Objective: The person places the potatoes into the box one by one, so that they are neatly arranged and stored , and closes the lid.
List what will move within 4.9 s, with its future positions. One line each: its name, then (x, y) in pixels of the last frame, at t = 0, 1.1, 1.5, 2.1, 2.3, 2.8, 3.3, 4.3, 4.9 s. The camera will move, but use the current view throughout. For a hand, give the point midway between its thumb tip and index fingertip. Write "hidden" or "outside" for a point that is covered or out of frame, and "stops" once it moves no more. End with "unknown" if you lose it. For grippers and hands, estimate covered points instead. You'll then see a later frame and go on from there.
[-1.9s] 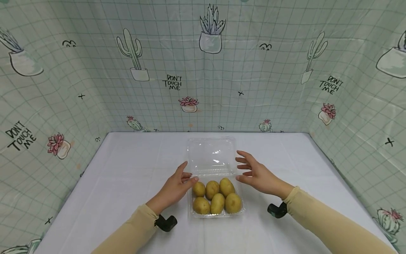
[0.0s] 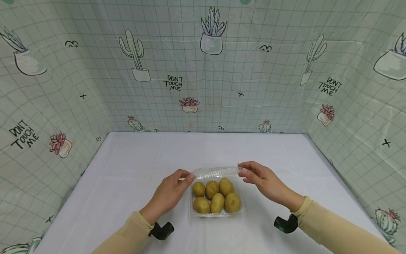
left hand: (195, 174) (196, 190) (196, 196) (197, 197) (197, 197) (196, 195) stops
right hand: (241, 169) (242, 188) (241, 192) stops

